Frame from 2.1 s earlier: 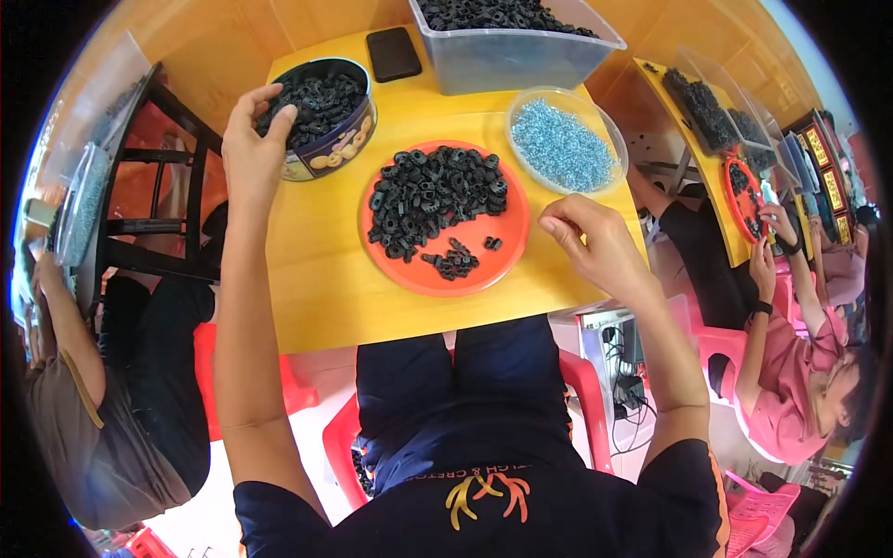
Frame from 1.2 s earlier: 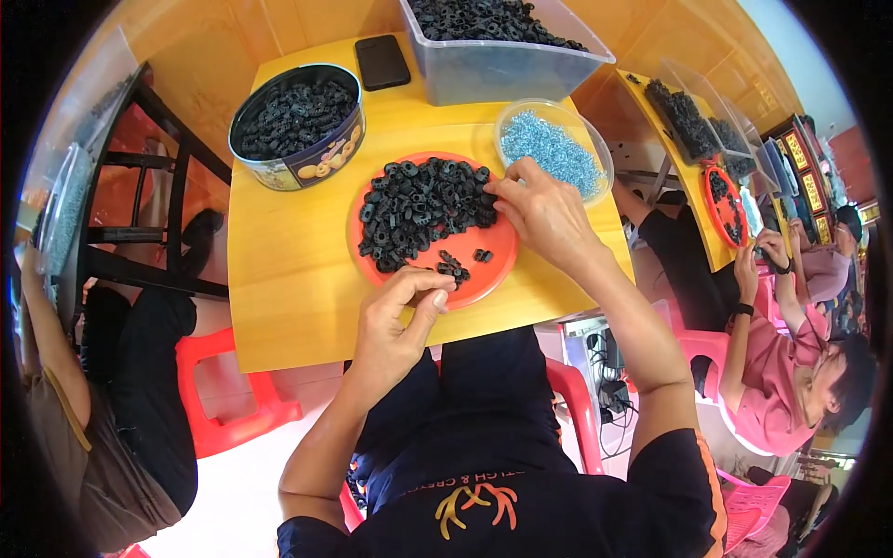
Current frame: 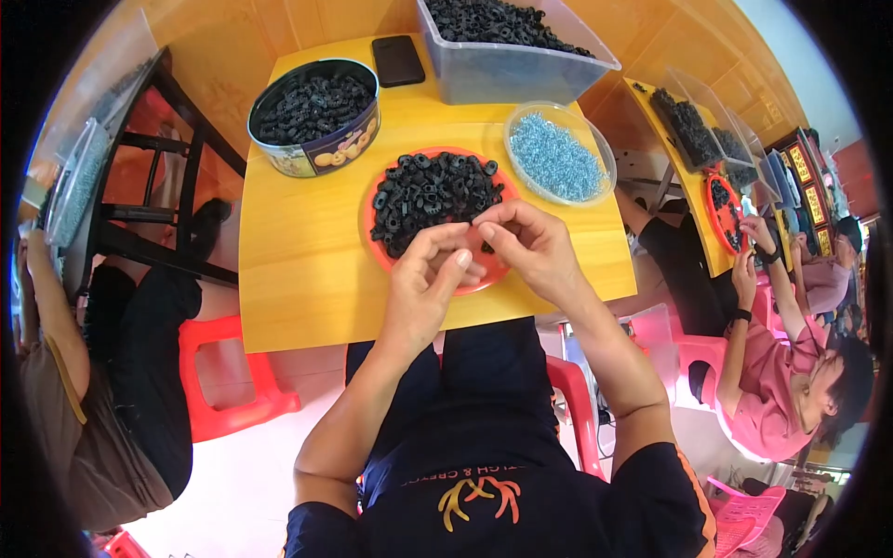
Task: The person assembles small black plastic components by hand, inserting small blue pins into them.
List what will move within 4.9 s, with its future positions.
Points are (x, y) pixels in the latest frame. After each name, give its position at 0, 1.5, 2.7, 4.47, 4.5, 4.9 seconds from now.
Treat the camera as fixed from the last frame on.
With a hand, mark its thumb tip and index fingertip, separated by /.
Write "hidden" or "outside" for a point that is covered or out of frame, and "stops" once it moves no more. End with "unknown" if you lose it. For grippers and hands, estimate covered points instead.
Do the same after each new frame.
black plastic ring housing: hidden (399, 260) (440, 256) hidden hidden (462, 270)
left hand: (462, 250)/(464, 227) (347, 248)/(351, 230) (433, 267)/(433, 244) unknown
right hand: (485, 231)/(480, 223) (398, 277)/(406, 257) (460, 268)/(457, 249) (570, 151)/(574, 147) (569, 152)/(573, 147) (581, 144)/(577, 143)

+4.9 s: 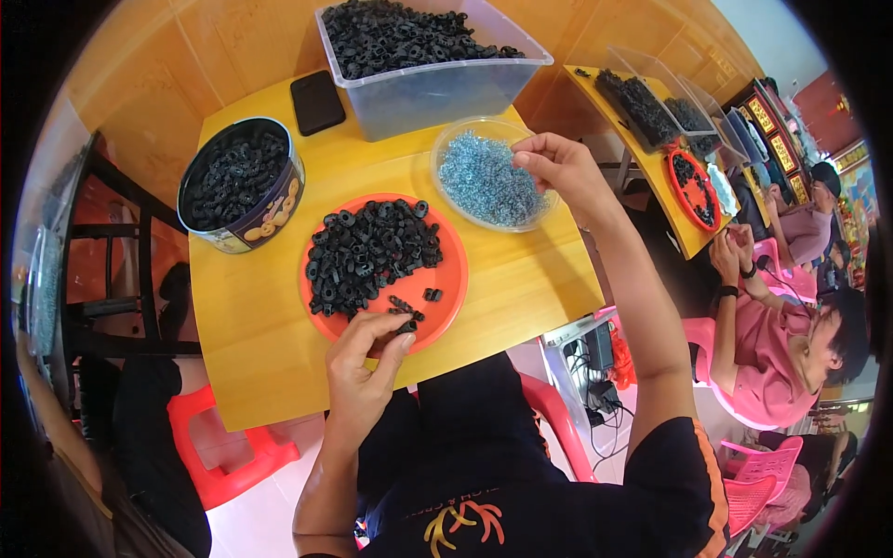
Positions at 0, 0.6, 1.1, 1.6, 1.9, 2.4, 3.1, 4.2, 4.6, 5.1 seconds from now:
black plastic ring housing: (407, 326) (407, 327) (399, 332) (352, 326) (355, 329) (358, 333) (393, 337) (410, 352) (414, 355) (417, 363)
small black plastic cap: (437, 296) (437, 296) (437, 296) (437, 296) (435, 289) (426, 281) (436, 328) (423, 351) (425, 354) hidden
small blue metal pin: (512, 153) (413, 320) hidden hidden hidden hidden hidden hidden hidden hidden
left hand: (407, 337)/(403, 321) (404, 340)/(398, 320) (399, 345)/(393, 328) (352, 338)/(346, 323) unknown
right hand: (518, 158)/(515, 156) (426, 320)/(419, 308) (420, 345)/(410, 321) (460, 289)/(460, 278) (441, 294)/(447, 278) (430, 291)/(436, 281) (453, 325)/(434, 311) (437, 357)/(430, 337) (437, 364)/(435, 345) (440, 375)/(443, 365)

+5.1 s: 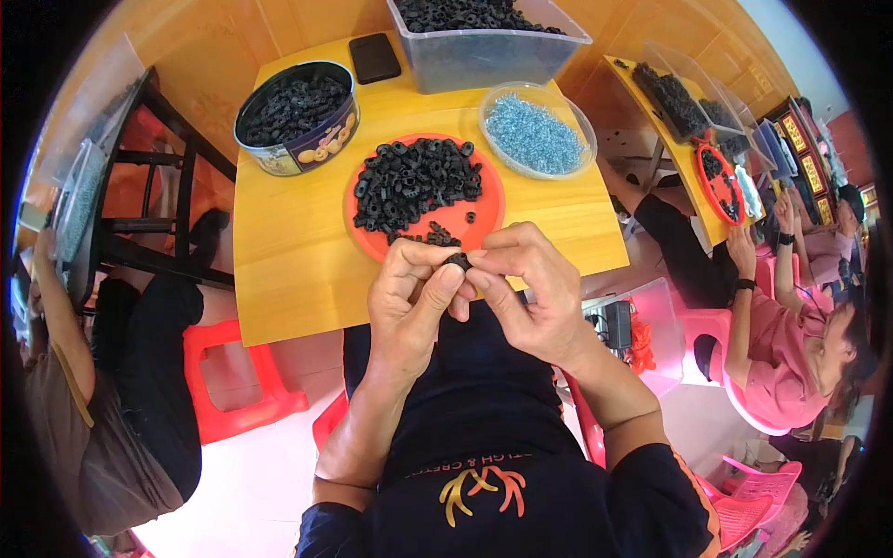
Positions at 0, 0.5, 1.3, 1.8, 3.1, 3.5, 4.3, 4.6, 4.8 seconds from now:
black plastic ring housing: (456, 261) (461, 276) (480, 297) (461, 261) (275, 107) hidden hidden hidden hidden
black plastic ring housing: hidden hidden hidden hidden hidden hidden (458, 214) (452, 246) (459, 267)
left hand: (452, 265)/(447, 254) (458, 279)/(455, 270) (472, 297)/(471, 284) (455, 265)/(453, 253) (290, 111)/(280, 97) (354, 174)/(347, 152) (451, 232)/(449, 208) (452, 257)/(445, 238) (450, 275)/(451, 261)
right hand: (477, 275)/(481, 259) (481, 287)/(492, 278) (496, 303)/(510, 288) (510, 226)/(503, 247) (515, 195)/(522, 191) (481, 155)/(476, 138) (470, 224)/(464, 203) (471, 254)/(462, 236) (474, 273)/(467, 252)

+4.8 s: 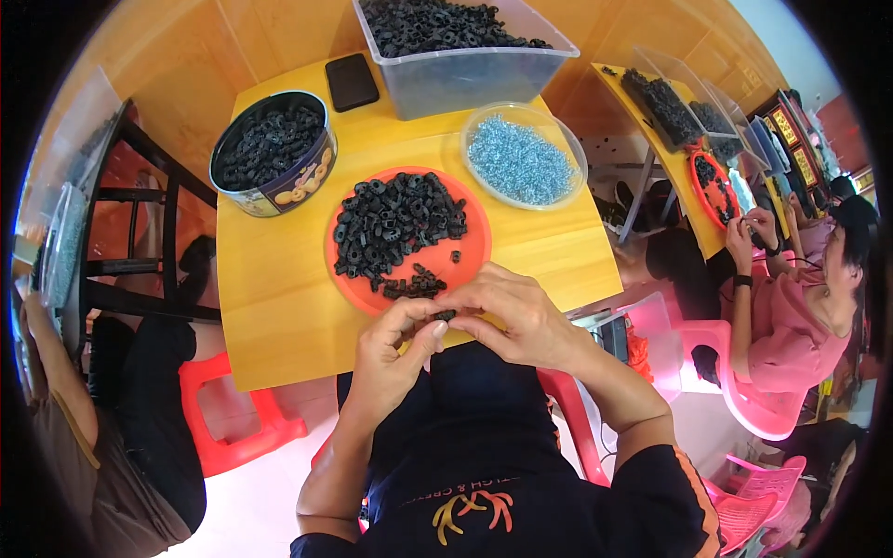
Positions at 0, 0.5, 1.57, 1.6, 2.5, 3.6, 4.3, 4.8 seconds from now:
black plastic ring housing: (444, 315) (436, 318) (427, 315) (428, 316) (423, 297) (512, 137) (520, 128) (526, 128)
left hand: (435, 323)/(436, 307) (430, 327)/(433, 317) (421, 324)/(421, 312) (421, 324)/(421, 312) (414, 305)/(420, 284) (512, 142)/(510, 138) (520, 135)/(517, 127) (529, 137)/(522, 125)
right hand: (459, 322)/(451, 302) (486, 257)/(485, 245) (525, 161)/(526, 148) (523, 162)/(523, 147) (536, 154)/(535, 146) (541, 161)/(550, 134) (556, 141)/(547, 134) (543, 148)/(543, 146)

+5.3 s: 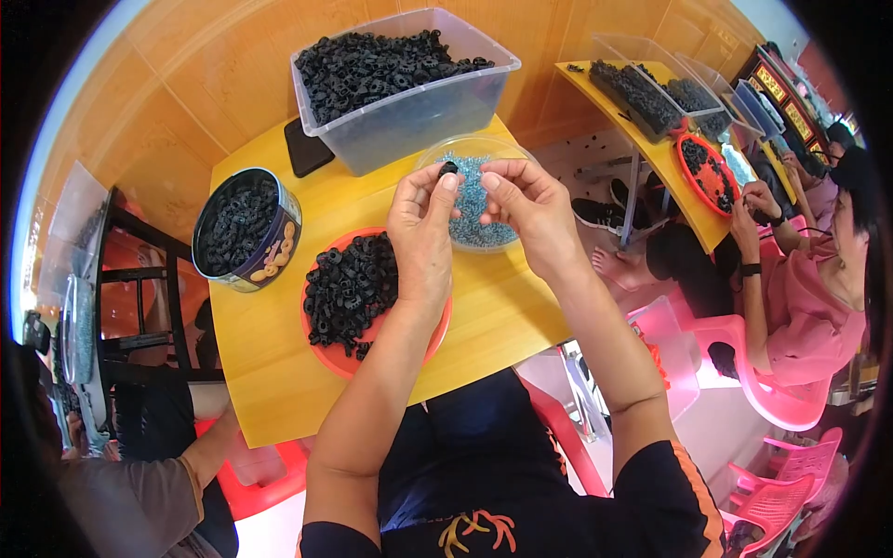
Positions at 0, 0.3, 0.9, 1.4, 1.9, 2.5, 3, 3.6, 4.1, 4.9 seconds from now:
black plastic ring housing: (448, 169) (460, 170) (451, 170) (457, 169) (470, 238) (430, 424) (381, 411) (382, 380) (389, 376) (406, 386)
small black plastic cap: (419, 312) (419, 312) (419, 312) (419, 312) (419, 312) (419, 312) (409, 335) (393, 372) (397, 371) hidden
small blue metal pin: (480, 170) (477, 171) (461, 176) hidden hidden hidden hidden hidden hidden hidden
left hand: (451, 176)/(447, 168) (462, 177)/(457, 165) (453, 175)/(451, 169) (454, 176)/(453, 169) (467, 250)/(472, 231) (427, 433)/(433, 416) (381, 422)/(384, 407) (380, 393)/(382, 373) (392, 389)/(390, 373) (406, 392)/(407, 381)
right hand: (489, 178)/(482, 171) (493, 173)/(483, 168) (486, 191)/(478, 178) (493, 182)/(492, 166) (487, 240)/(489, 226) (436, 310)/(435, 302) (435, 304)/(436, 292) (406, 373)/(393, 364) (408, 376)/(401, 363) (426, 383)/(422, 380)

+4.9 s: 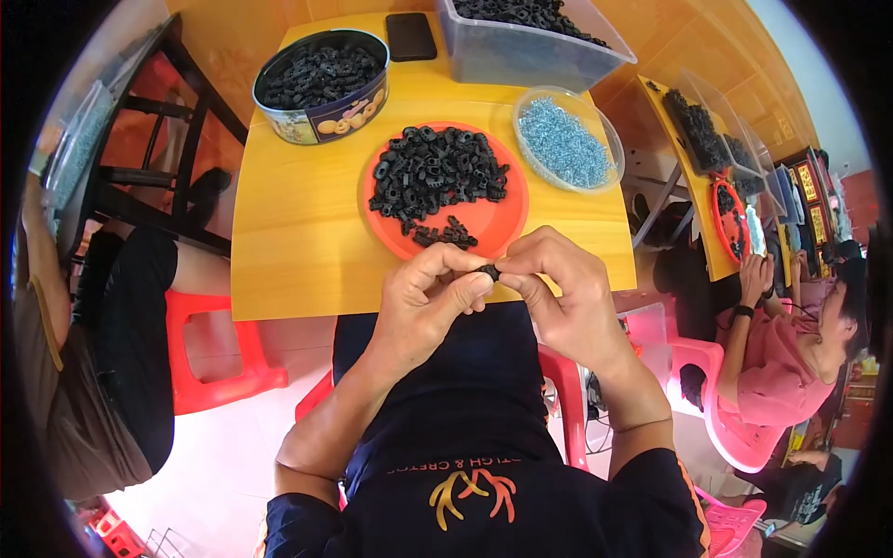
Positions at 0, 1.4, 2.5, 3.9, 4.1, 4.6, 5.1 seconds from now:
black plastic ring housing: (487, 272) (485, 260) (488, 252) hidden hidden hidden hidden
black plastic ring housing: hidden hidden hidden (501, 195) (496, 219) (491, 239) (488, 247)
left hand: (484, 278)/(485, 269) (479, 262)/(483, 258) (481, 264)/(487, 247) (473, 224)/(476, 208) (489, 231)/(491, 211) (493, 251)/(492, 231) (486, 257)/(486, 246)
right hand: (508, 275)/(513, 267) (498, 270)/(514, 261) (500, 265)/(518, 271) (518, 200)/(511, 187) (514, 223)/(505, 209) (514, 249)/(511, 238) (573, 139)/(575, 134)

